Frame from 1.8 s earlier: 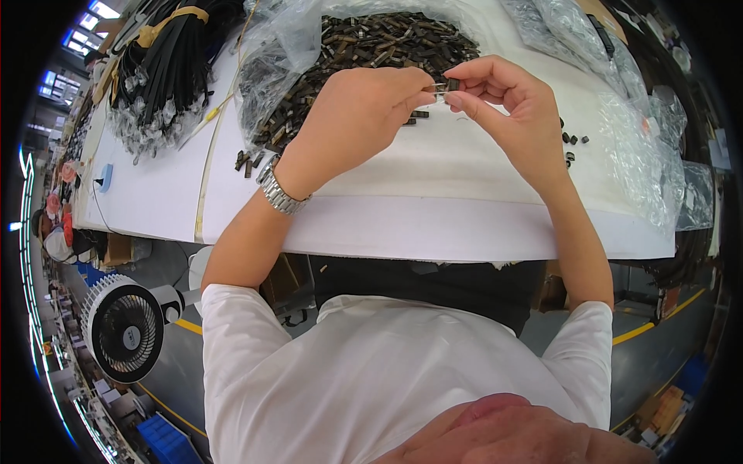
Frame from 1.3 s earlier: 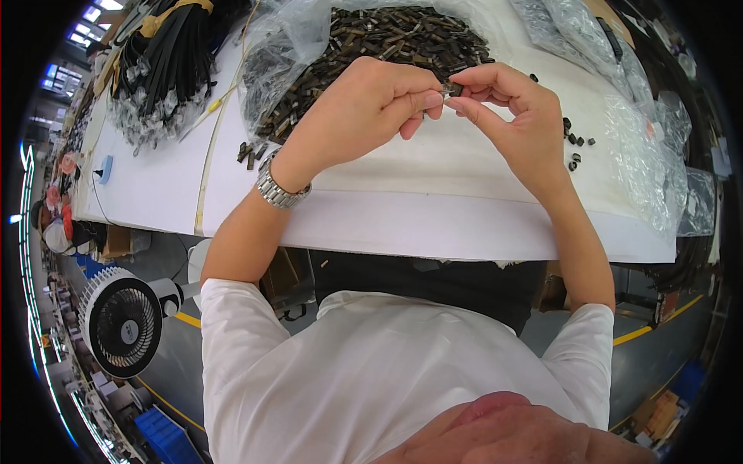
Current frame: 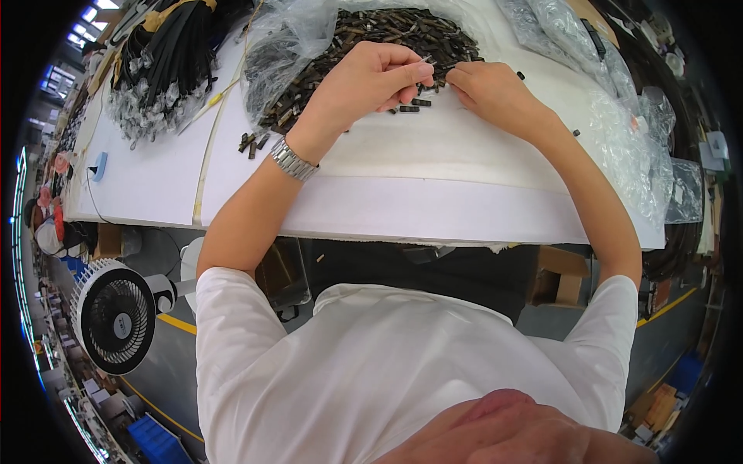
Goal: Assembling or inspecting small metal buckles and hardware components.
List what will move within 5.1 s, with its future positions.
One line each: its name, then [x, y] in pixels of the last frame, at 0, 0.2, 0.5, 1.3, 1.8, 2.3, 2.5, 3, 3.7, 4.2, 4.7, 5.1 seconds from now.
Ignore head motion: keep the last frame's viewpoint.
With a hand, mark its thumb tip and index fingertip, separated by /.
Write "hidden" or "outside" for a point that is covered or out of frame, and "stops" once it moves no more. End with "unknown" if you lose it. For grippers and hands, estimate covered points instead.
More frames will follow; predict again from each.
metal tweezers with yellow end: [423, 61] [417, 61] [419, 57] [401, 80] [400, 76] [401, 73] [408, 83] [416, 81] [427, 79] [422, 79] [432, 81] [394, 65]
small dark keeper loop: [444, 83] [443, 82] [440, 80] [424, 91] [425, 92] [429, 76] [429, 82] [439, 89] [453, 99] [448, 98] [444, 93] [443, 70]
left hand: [430, 67]/[429, 85] [427, 66]/[426, 84] [433, 69]/[429, 74] [414, 90]/[408, 93] [413, 87]/[402, 89] [412, 84]/[401, 85] [418, 89]/[408, 88] [434, 99]/[428, 95] [443, 97]/[437, 100] [451, 105]/[443, 107] [437, 105]/[418, 97] [438, 69]/[441, 69]
right hand: [465, 91]/[462, 85] [461, 85]/[462, 81] [450, 73]/[444, 75] [430, 79]/[422, 80] [423, 80]/[428, 93] [428, 80]/[424, 89] [430, 80]/[422, 88] [457, 81]/[439, 82] [466, 90]/[462, 97] [454, 104]/[455, 103] [445, 99]/[447, 97] [451, 74]/[446, 71]

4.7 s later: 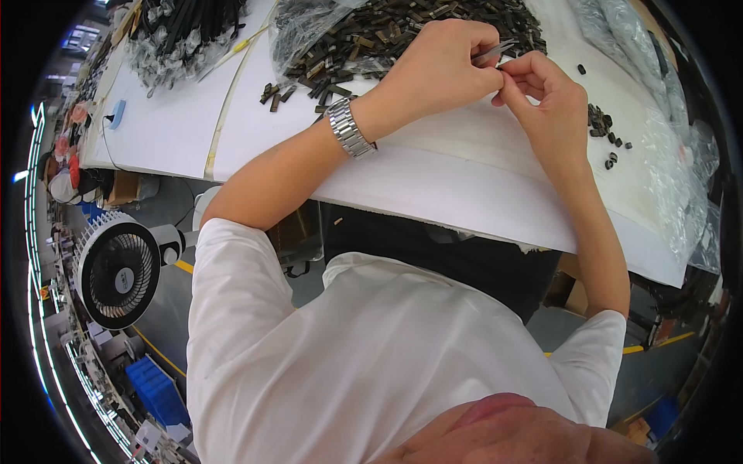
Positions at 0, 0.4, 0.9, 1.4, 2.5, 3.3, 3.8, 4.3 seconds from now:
metal tweezers with yellow end: [488, 53] [448, 29] [470, 46] [464, 27] hidden [483, 70] [500, 62] [510, 70]
small dark keeper loop: [500, 70] [503, 44] [497, 45] [509, 44] [502, 47] [499, 75] [503, 68] [519, 64]
left hand: [489, 80]/[469, 68] [499, 42]/[501, 42] [494, 44]/[491, 36] [482, 46]/[485, 33] [481, 61]/[481, 60] [476, 63]/[468, 71] [503, 63]/[487, 90] [497, 69]/[502, 64]
right hand: [500, 76]/[501, 74] [511, 51]/[506, 46] [512, 50]/[497, 46] [525, 47]/[507, 43] [508, 58]/[507, 54] [508, 79]/[497, 67] [515, 68]/[503, 66] [526, 73]/[517, 59]

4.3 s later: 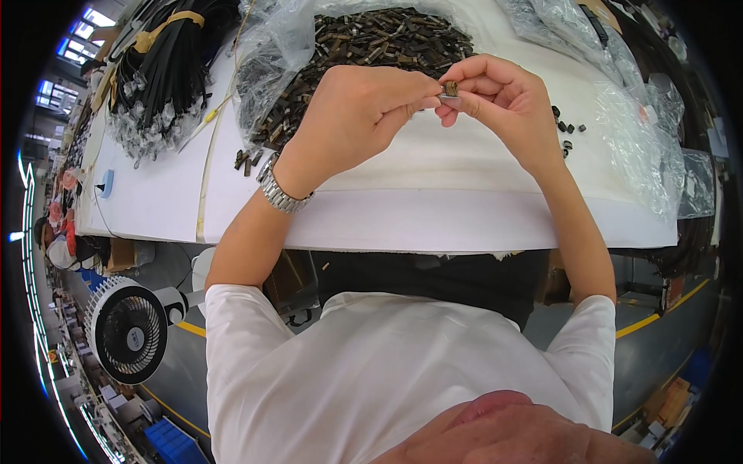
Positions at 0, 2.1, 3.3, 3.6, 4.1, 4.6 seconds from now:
metal tweezers with yellow end: [441, 96] [406, 80] [410, 109] [413, 86] [430, 105] [403, 81]
small dark keeper loop: [449, 88] [443, 96] [439, 109] [443, 102] [458, 111] hidden
left hand: [429, 99]/[433, 92] [435, 100]/[430, 91] [435, 110]/[430, 103] [438, 97]/[434, 103] [454, 116]/[447, 115] [424, 81]/[417, 79]
right hand: [457, 95]/[447, 83] [457, 101]/[444, 91] [450, 109]/[434, 112] [452, 98]/[435, 106] [470, 108]/[451, 117] [531, 111]/[533, 108]

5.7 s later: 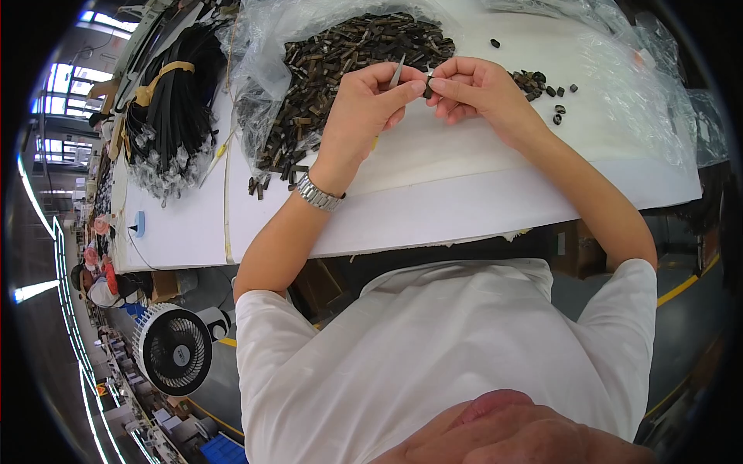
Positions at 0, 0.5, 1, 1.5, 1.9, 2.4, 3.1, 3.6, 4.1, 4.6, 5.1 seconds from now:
metal tweezers with yellow end: [395, 79] [402, 80] [400, 81] [405, 84] [413, 96] [413, 99] [397, 86] [411, 89] [372, 72] [377, 74] [369, 72]
small dark keeper loop: [427, 87] [427, 95] [421, 84] [423, 87] [431, 91] [432, 94] [439, 107] [436, 107] [419, 67] [419, 69] [426, 76]
left hand: [424, 83]/[422, 80] [426, 97]/[423, 89] [416, 85]/[409, 83] [417, 88]/[409, 85] [416, 94]/[415, 87] [420, 92]/[420, 87] [435, 106]/[431, 104] [437, 111]/[427, 110] [413, 70]/[408, 75] [409, 76]/[406, 67] [414, 76]/[414, 70]
right hand: [435, 80]/[432, 83] [433, 89]/[433, 94] [426, 92]/[427, 97] [432, 90]/[429, 90] [441, 81]/[428, 87] [443, 86]/[430, 94] [441, 104]/[442, 109] [440, 114]/[439, 113] [426, 72]/[425, 69] [433, 68]/[423, 62] [438, 73]/[424, 82]

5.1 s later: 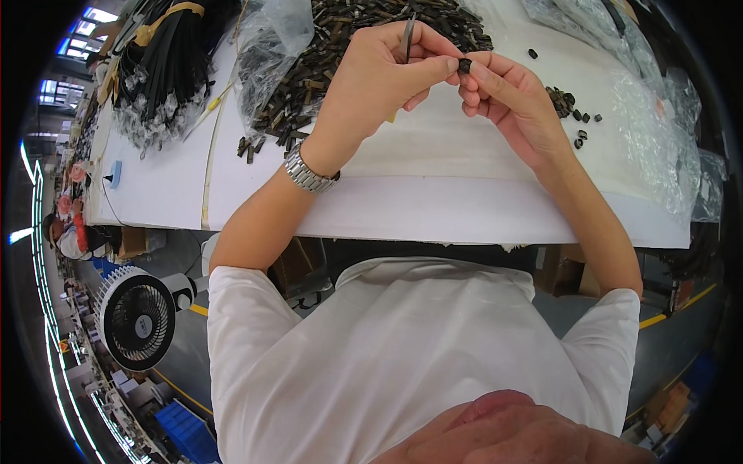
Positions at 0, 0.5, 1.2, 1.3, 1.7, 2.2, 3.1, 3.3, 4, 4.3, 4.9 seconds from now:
metal tweezers with yellow end: [405, 46] [450, 57] hidden hidden hidden [468, 93] [471, 101] [475, 109] [490, 135] [463, 86] [389, 29]
small dark keeper loop: [464, 66] [472, 54] [457, 71] [456, 70] [455, 79] [473, 99] [477, 91] [481, 99] [498, 136] [534, 112] hidden
left hand: [454, 62]/[452, 56] [438, 66]/[448, 46] [435, 85]/[443, 70] [434, 85]/[444, 74] [428, 82]/[425, 84] [465, 96]/[452, 124] [454, 109]/[454, 95] [453, 115]/[454, 101] [475, 139]/[476, 131] [465, 94]/[451, 95] [409, 36]/[403, 43]
right hand: [479, 66]/[460, 72] [489, 54]/[474, 57] [466, 77]/[463, 71] [461, 75]/[459, 68] [463, 83]/[457, 71] [492, 96]/[470, 99] [487, 77]/[471, 81] [488, 85]/[480, 106] [499, 123]/[500, 140] [533, 109]/[537, 114] [410, 97]/[411, 87]

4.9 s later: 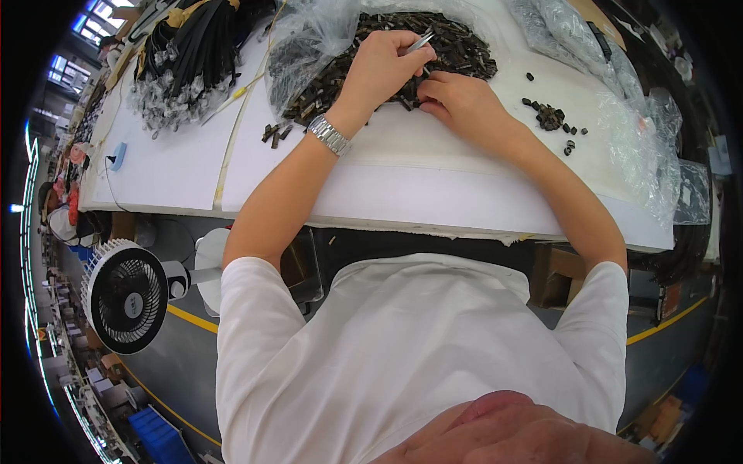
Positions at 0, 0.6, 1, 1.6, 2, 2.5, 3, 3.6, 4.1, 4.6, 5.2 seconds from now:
metal tweezers with yellow end: [416, 45] [443, 78] [444, 75] [464, 75] [435, 75] [459, 93] [440, 95] [433, 83] [437, 83] [452, 79] [422, 62]
small dark keeper loop: hidden [457, 100] [461, 104] [464, 96] [465, 91] [467, 84] [457, 88] [466, 89] [470, 106] [470, 92] [469, 74]
left hand: [433, 53]/[425, 59] [454, 96]/[452, 100] [457, 103]/[457, 102] [461, 92]/[451, 90] [437, 87]/[427, 85] [452, 85]/[455, 78] [445, 92]/[452, 81] [454, 84]/[456, 83] [468, 102]/[462, 103] [463, 93]/[448, 87] [465, 77]/[468, 72]
right hand: [426, 107]/[427, 98] [469, 94]/[465, 95] [470, 95]/[464, 95] [473, 81]/[469, 91] [450, 84]/[448, 93] [480, 73]/[464, 78] [468, 84]/[452, 88] [480, 86]/[464, 88] [475, 105]/[473, 108] [467, 99]/[467, 97] [480, 79]/[473, 70]

